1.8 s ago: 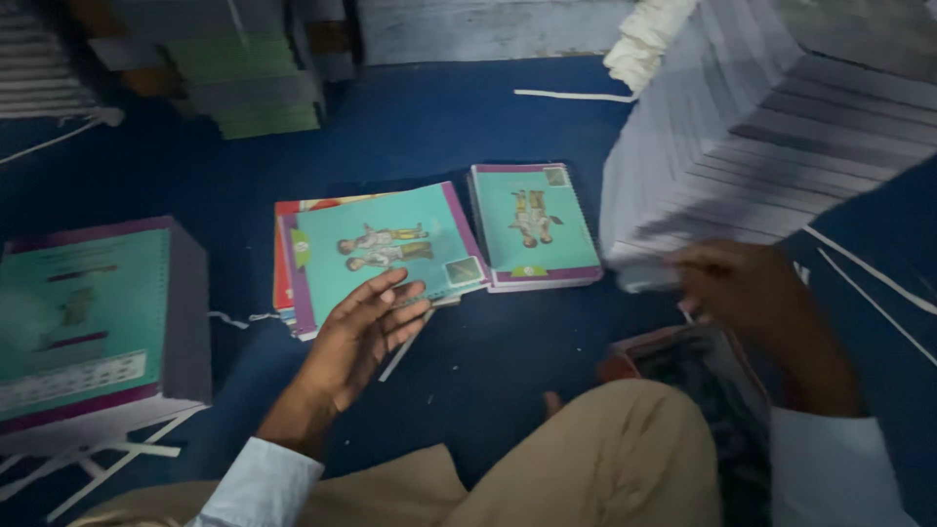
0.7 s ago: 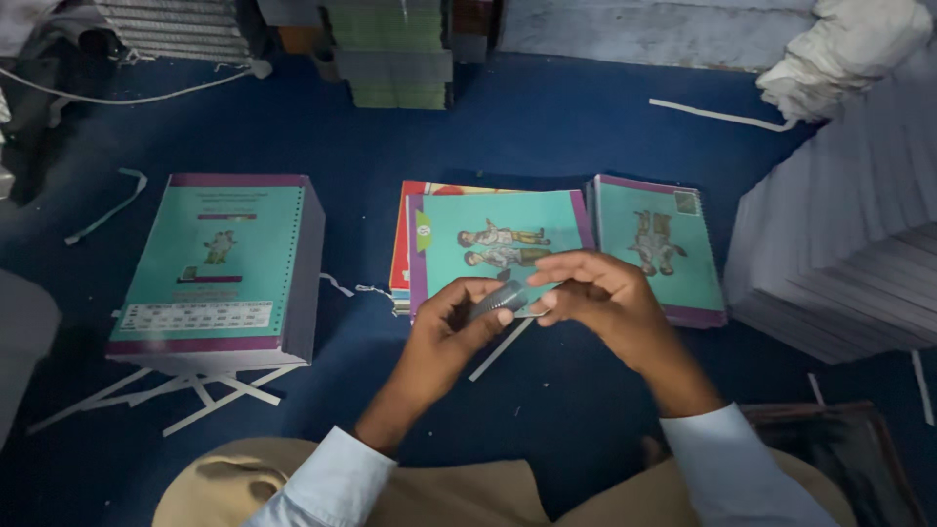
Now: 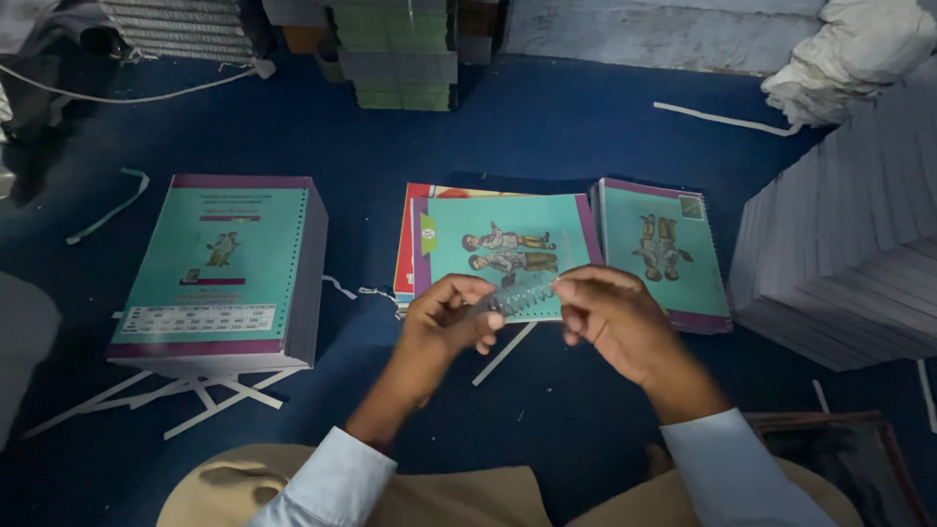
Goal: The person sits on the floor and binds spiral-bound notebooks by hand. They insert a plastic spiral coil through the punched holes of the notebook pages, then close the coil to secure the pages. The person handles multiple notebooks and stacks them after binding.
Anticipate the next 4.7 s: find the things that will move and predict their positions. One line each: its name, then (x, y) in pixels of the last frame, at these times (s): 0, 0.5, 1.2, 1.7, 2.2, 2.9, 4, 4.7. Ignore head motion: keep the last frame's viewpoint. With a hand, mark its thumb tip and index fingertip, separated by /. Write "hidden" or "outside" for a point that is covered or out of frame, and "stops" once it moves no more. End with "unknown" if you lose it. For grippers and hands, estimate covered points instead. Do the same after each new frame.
clear plastic spiral coil: (518, 296) (519, 300) (525, 299) (515, 277) (519, 266) (521, 291) (515, 291) (536, 292)
left hand: (498, 318)/(496, 295) (473, 312)/(488, 299) (496, 311)/(493, 329) (416, 265)/(425, 277) (362, 246)/(369, 260) (504, 317)/(503, 316) (504, 319)/(511, 306) (485, 307)/(486, 296)
right hand: (568, 285)/(555, 290) (594, 268)/(593, 284) (604, 261)/(601, 272) (676, 243)/(681, 256) (718, 243)/(722, 255) (557, 268)/(563, 278) (520, 304)/(514, 290) (592, 265)/(583, 266)

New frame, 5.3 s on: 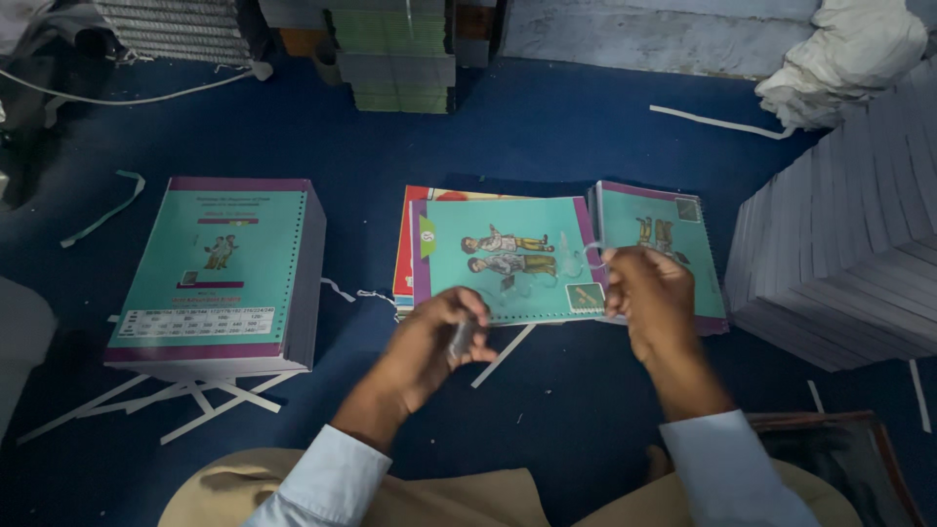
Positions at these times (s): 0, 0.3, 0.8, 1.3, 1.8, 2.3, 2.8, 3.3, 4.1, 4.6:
clear plastic spiral coil: (530, 288) (529, 270) (529, 263) (523, 278) (508, 278) (524, 275) (529, 288) (540, 286) (537, 281) (538, 265)
left hand: (464, 311)/(477, 313) (422, 277)/(427, 282) (391, 269)/(395, 274) (488, 307)/(510, 300) (480, 296)/(502, 291) (504, 307)/(520, 304) (515, 323)/(513, 300) (481, 321)/(495, 298) (481, 301)/(484, 318) (402, 259)/(409, 280)
right hand: (613, 256)/(609, 262) (640, 246)/(644, 250) (660, 242)/(668, 251) (559, 268)/(556, 267) (527, 296)/(527, 279) (521, 304)/(518, 286) (553, 286)/(545, 283) (601, 255)/(600, 260) (605, 253)/(607, 259) (674, 235)/(671, 240)

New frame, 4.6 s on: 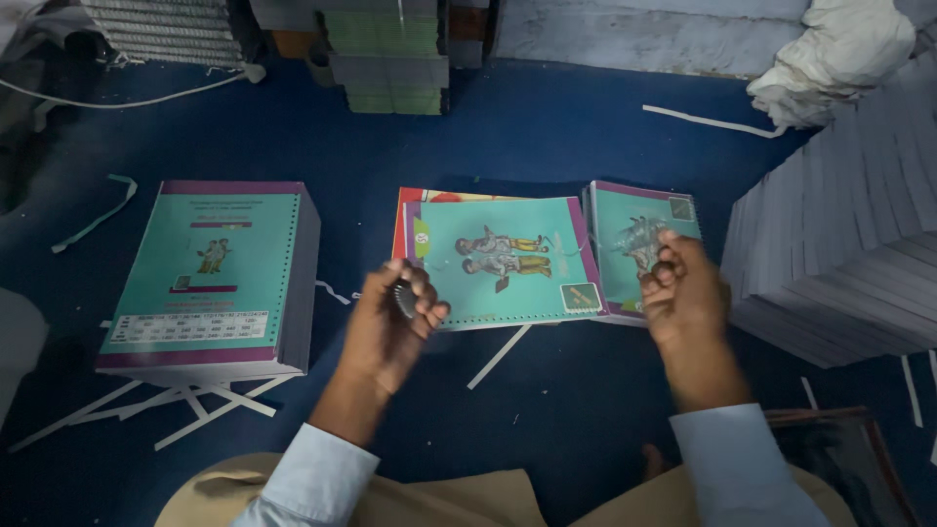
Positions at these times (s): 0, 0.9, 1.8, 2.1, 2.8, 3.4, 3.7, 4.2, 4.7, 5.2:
clear plastic spiral coil: (534, 265) (538, 274) (527, 270) (521, 280) (535, 282) (548, 281) (546, 276) (550, 264) (543, 259) (522, 273)
left hand: (398, 260)/(406, 281) (479, 294)/(488, 312) (495, 309)/(508, 299) (509, 321)/(517, 305) (499, 314)/(489, 299) (475, 319)/(504, 321) (432, 280)/(449, 296) (383, 266)/(394, 277) (417, 269)/(434, 287) (496, 312)/(513, 299)
right hand: (670, 235)/(667, 240) (588, 254)/(581, 248) (526, 304)/(519, 283) (517, 308)/(512, 284) (573, 273)/(570, 272) (601, 258)/(600, 265) (619, 246)/(621, 254) (656, 233)/(664, 248) (637, 237)/(638, 238) (552, 273)/(551, 259)

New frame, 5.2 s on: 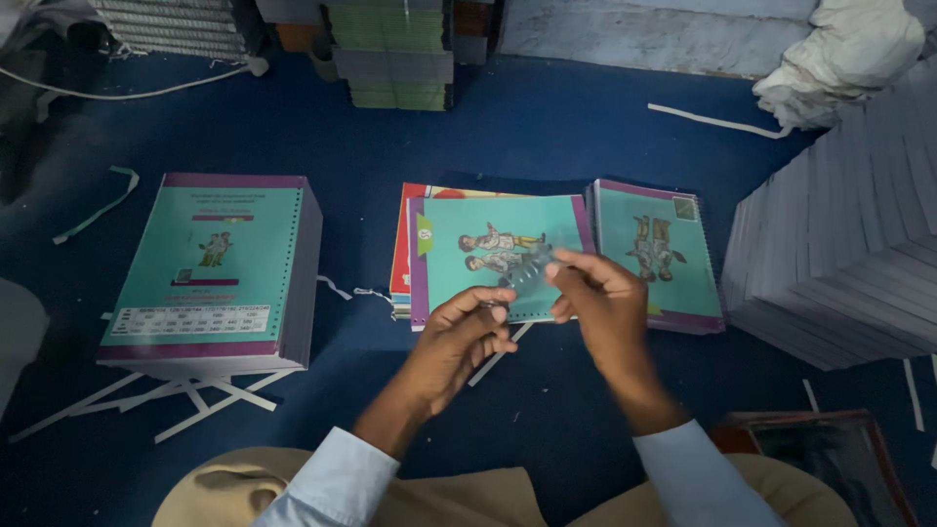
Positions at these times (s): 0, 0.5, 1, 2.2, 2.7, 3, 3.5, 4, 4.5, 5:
clear plastic spiral coil: (524, 272) (524, 273) (522, 276) (517, 274) (515, 278) (523, 264) (539, 260) (538, 260) (534, 261) (514, 253)
left hand: (497, 310)/(514, 298) (506, 322)/(518, 309) (513, 331)/(518, 308) (492, 302)/(493, 297) (478, 300)/(483, 297) (440, 275)/(447, 279) (323, 243)/(332, 250) (220, 265)/(240, 257) (149, 289)/(159, 266) (307, 248)/(315, 253)
right hand: (554, 272)/(553, 259) (524, 300)/(517, 286) (527, 306)/(522, 297) (519, 301)/(518, 300) (549, 282)/(550, 287) (595, 260)/(595, 268) (647, 245)/(650, 252) (673, 240)/(675, 250) (688, 237)/(691, 251) (643, 245)/(648, 253)

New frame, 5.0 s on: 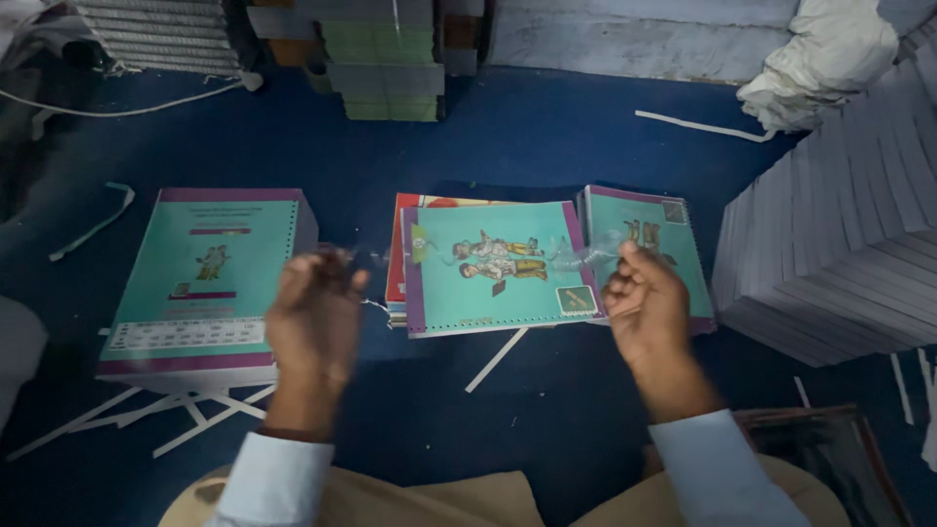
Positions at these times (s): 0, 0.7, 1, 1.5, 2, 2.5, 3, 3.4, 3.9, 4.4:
clear plastic spiral coil: (505, 261) (493, 293) (462, 335) (483, 299) (491, 300) (472, 319) (448, 319) (396, 328) (383, 335) (379, 335)
left hand: (301, 260)/(309, 266) (383, 262)/(404, 296) (448, 283)/(478, 293) (474, 335)/(481, 296) (488, 343)/(488, 296) (473, 339)/(479, 296) (432, 332)/(441, 299) (403, 355)/(413, 313) (398, 353)/(398, 333) (397, 351)/(395, 326)
right hand: (631, 250)/(636, 257) (535, 292)/(532, 286) (484, 337)/(482, 323) (518, 299)/(507, 297) (496, 317)/(488, 297) (492, 330)/(490, 296) (485, 339)/(481, 320) (451, 377)/(446, 361) (438, 376)/(438, 362) (435, 370)/(434, 357)

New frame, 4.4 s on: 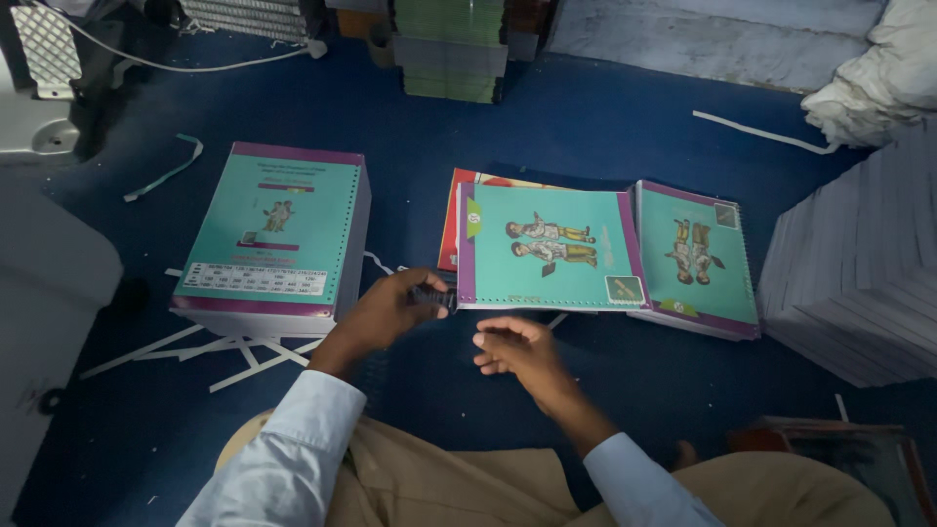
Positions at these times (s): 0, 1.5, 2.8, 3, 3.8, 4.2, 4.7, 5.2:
clear plastic spiral coil: (430, 299) (431, 311) (436, 325) (437, 328) (437, 326) (440, 323) (438, 322) (418, 326)
left hand: (447, 315)/(446, 292) (450, 306)/(454, 300) (462, 295)/(467, 304) (463, 296)/(467, 305) (464, 297)/(469, 303) (465, 296)/(467, 303) (464, 293)/(465, 300) (452, 302)/(455, 291)
right hand: (480, 337)/(476, 327) (470, 313)/(461, 316) (473, 308)/(460, 318) (475, 307)/(462, 321) (474, 308)/(459, 321) (471, 311)/(461, 318) (469, 303)/(463, 322) (473, 304)/(462, 313)

